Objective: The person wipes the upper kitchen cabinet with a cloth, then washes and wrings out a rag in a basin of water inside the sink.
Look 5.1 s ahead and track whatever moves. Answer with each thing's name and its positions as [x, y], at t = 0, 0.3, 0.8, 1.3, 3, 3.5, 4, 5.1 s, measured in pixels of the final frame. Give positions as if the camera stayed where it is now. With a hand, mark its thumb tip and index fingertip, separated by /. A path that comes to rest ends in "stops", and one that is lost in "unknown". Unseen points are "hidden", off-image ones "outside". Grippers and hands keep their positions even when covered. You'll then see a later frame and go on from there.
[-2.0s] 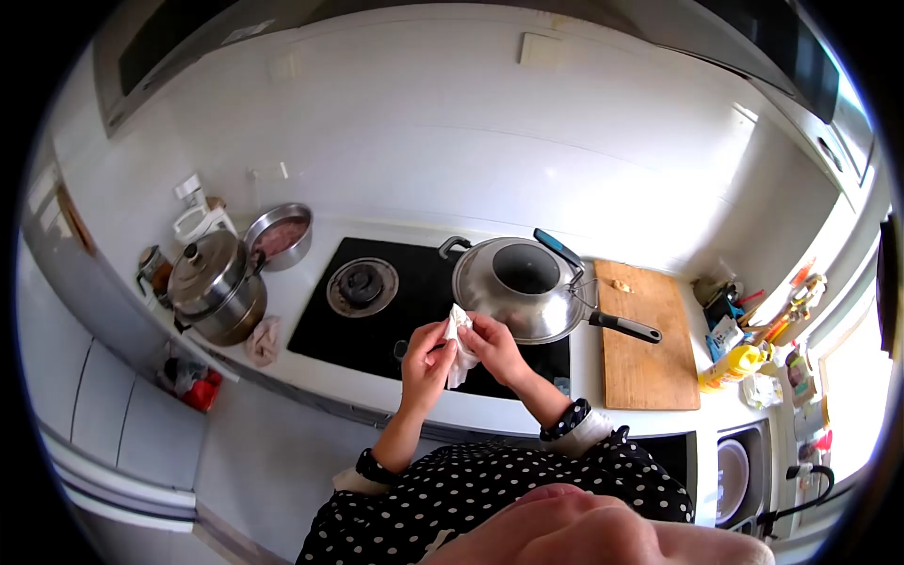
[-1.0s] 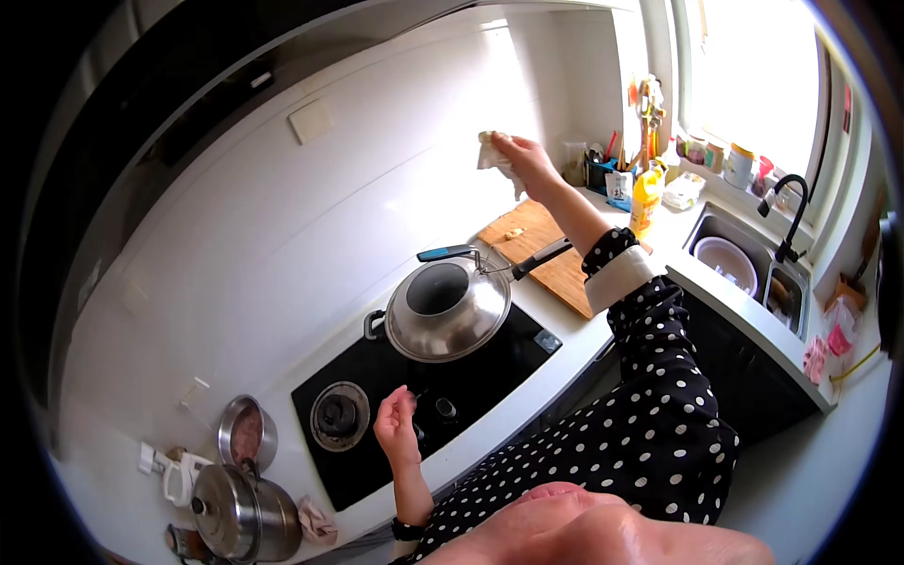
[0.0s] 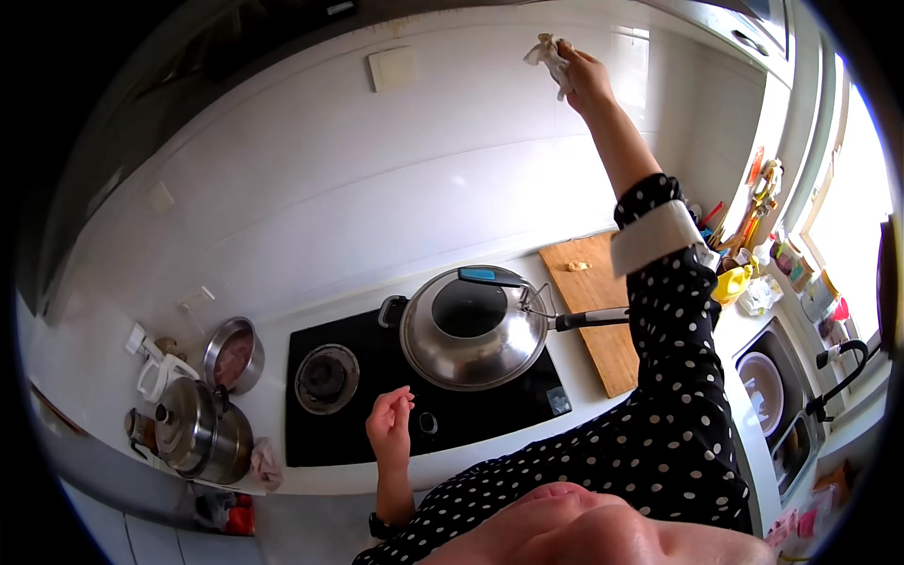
white crumpled cloth: [549, 59] [521, 19] [710, 17] hidden hidden hidden [761, 52] hidden
left hand: [404, 397]/[407, 388] [352, 405]/[355, 395] [379, 408]/[382, 400] [463, 409]/[466, 400] [592, 427]/[591, 417] [600, 409]/[599, 401] [604, 398]/[604, 390] [617, 387]/[618, 378]
right hand: [558, 40]/[550, 48] [534, 15]/[529, 11] [706, 16]/[703, 13] [688, 14]/outside outside [725, 36]/[724, 16] [758, 58]/[758, 53] [737, 46]/[740, 34]

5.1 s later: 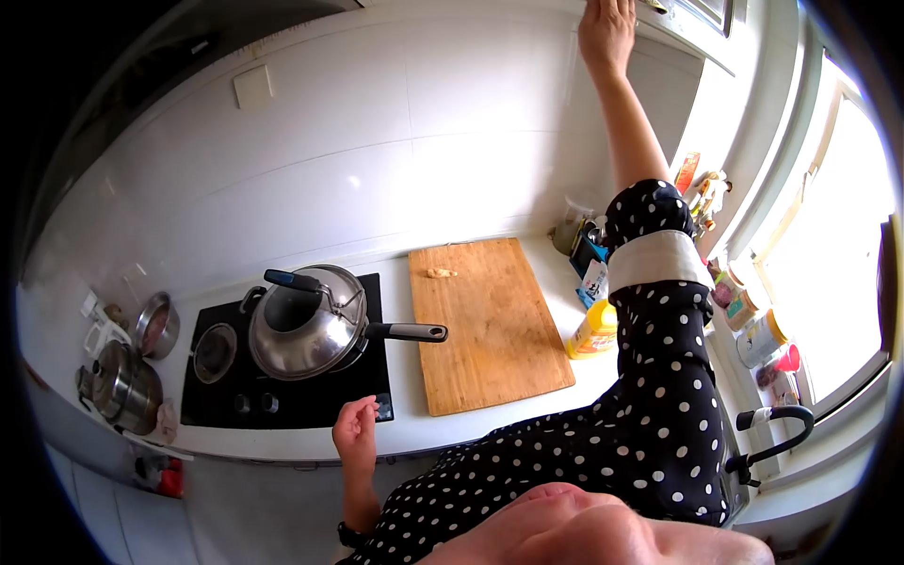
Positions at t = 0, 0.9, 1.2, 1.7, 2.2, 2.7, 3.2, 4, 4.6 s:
white crumpled cloth: hidden hidden [692, 37] [683, 22] [672, 31] [652, 38] [713, 23] [658, 43] [671, 37]
left hand: [369, 407]/[372, 398] [357, 411]/[360, 403] [371, 408]/[373, 401] [382, 406]/[386, 398] [389, 402]/[392, 394] [390, 407]/[392, 399] [421, 393]/[424, 387] [413, 384]/[416, 378] [448, 373]/[451, 367]
right hand: outside [664, 2]/outside [693, 29]/[692, 24] [668, 16]/[669, 3] [670, 29]/[670, 21] [682, 19]/[680, 16] [685, 13]/[687, 13] [676, 11]/[673, 7] [672, 7]/[667, 3]

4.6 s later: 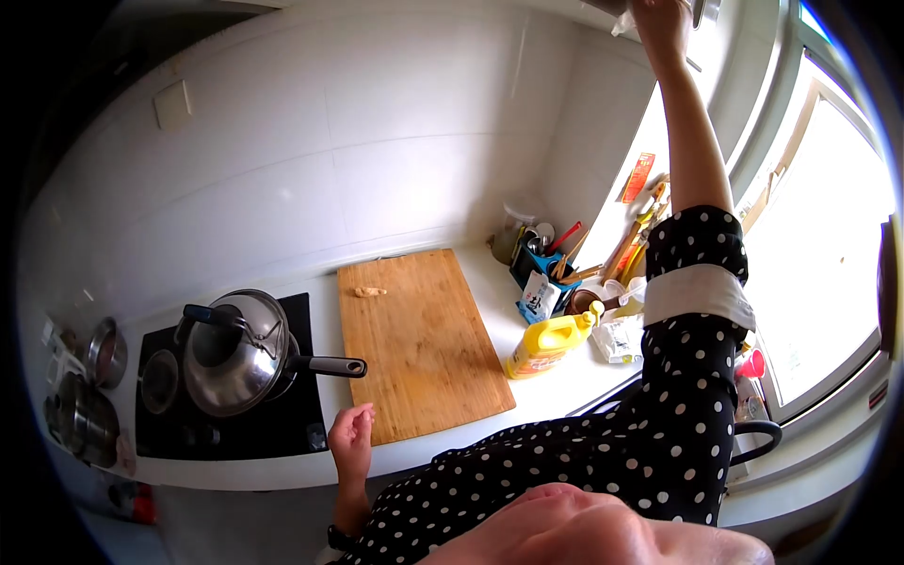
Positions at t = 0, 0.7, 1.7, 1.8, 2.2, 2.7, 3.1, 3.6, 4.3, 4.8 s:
white crumpled cloth: [626, 23] [625, 23] [612, 36] [618, 37] [576, 9] [608, 42] [591, 37] [631, 50] [673, 68] [694, 38]
left hand: [366, 414]/[369, 407] [360, 413]/[363, 406] [361, 418]/[364, 412] [366, 421]/[370, 414] [361, 426]/[364, 419] [362, 420]/[364, 412] [385, 413]/[387, 405] [381, 411]/[382, 402] [398, 398]/[399, 390] [389, 406]/[389, 398]
right hand: outside outside outside outside outside [629, 6]/[629, 1] [640, 13]/[640, 9] [675, 10]/[670, 5] [690, 62]/[693, 44] [699, 50]/[698, 31]

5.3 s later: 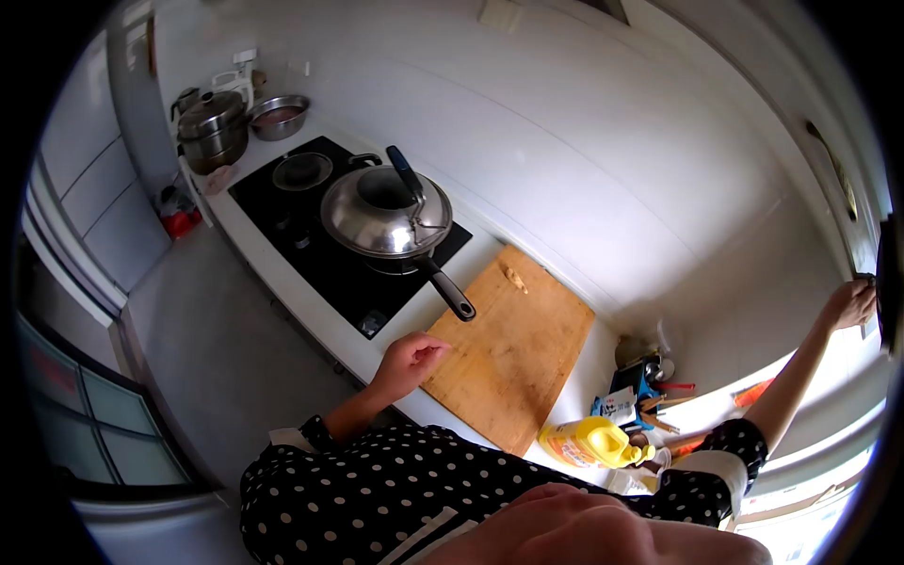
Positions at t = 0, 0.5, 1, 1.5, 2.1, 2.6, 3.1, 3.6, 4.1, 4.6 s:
white crumpled cloth: [866, 294] [868, 291] [859, 255] [856, 241] [854, 245] [858, 270] [696, 322] [481, 343] [466, 328] [469, 321]
left hand: [443, 353]/[447, 349] [398, 346]/[403, 341] [352, 317]/[356, 314] [330, 295]/[334, 293] [338, 298]/[341, 294] [358, 286]/[363, 284] [294, 214]/[301, 211] [289, 200]/[295, 197] stops
right hand: [864, 295]/[874, 285] [877, 276]/[882, 275] [863, 245]/[870, 244] [864, 238]/[869, 242] [859, 245]/[867, 248] [857, 261]/[865, 263] [707, 331]/[714, 326] [492, 345]/[499, 339] [481, 327]/[487, 323] [480, 322]/[486, 318]

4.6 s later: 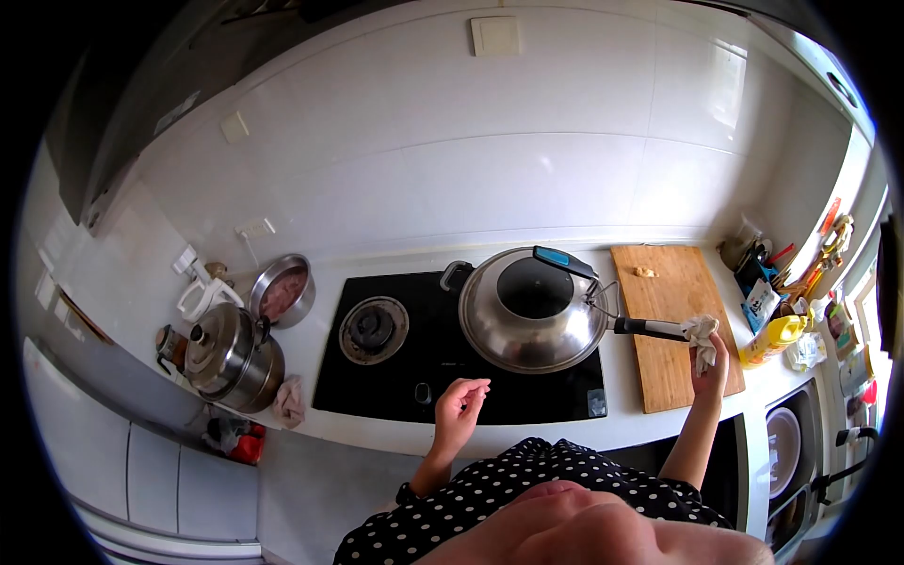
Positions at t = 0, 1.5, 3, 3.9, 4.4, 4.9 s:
white crumpled cloth: [701, 339] hidden hidden hidden [844, 132] [835, 130]
left hand: [482, 390]/[487, 382] [644, 375]/[648, 367] [700, 351]/[700, 344] stops

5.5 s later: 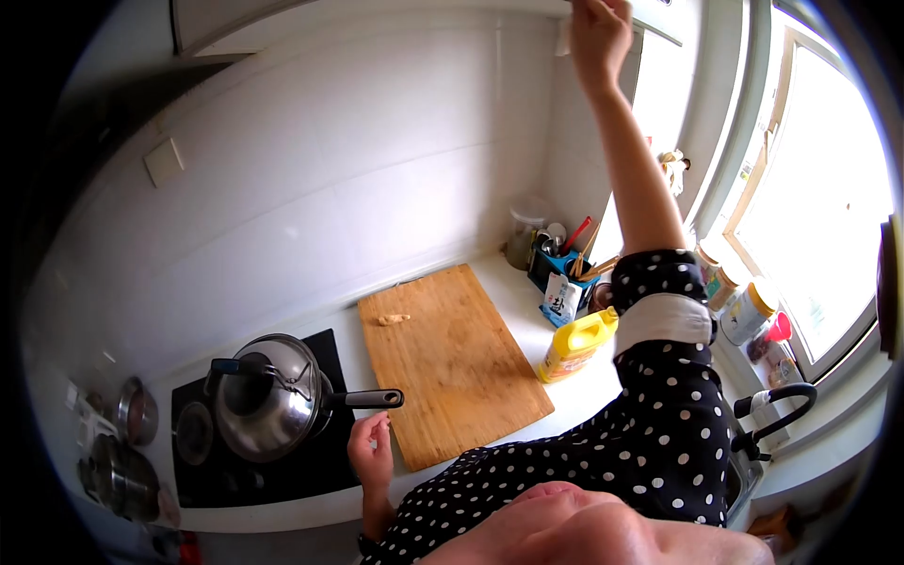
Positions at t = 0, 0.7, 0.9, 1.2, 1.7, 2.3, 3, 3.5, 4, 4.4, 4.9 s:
white crumpled cloth: [564, 38] [600, 39] [612, 38] [596, 35] [663, 38] [677, 23] [677, 27] [671, 45] [665, 65] [646, 70] [658, 50]
left hand: [382, 423]/[384, 415] [398, 415]/[398, 406] [401, 417]/[402, 410] [401, 422]/[402, 413] [407, 412]/[407, 404] [434, 391]/[435, 385] [455, 381]/[454, 375] [479, 372]/[479, 367] [480, 375]/[481, 368] [489, 374]/[491, 368] [453, 385]/[455, 378]
right hand: outside outside outside/[621, 0] outside [675, 32]/[676, 33] [686, 19]/[683, 14] [688, 3]/outside [638, 30]/[633, 10] [675, 36]/[669, 19] [644, 31]/[636, 13] [661, 14]/[657, 16]

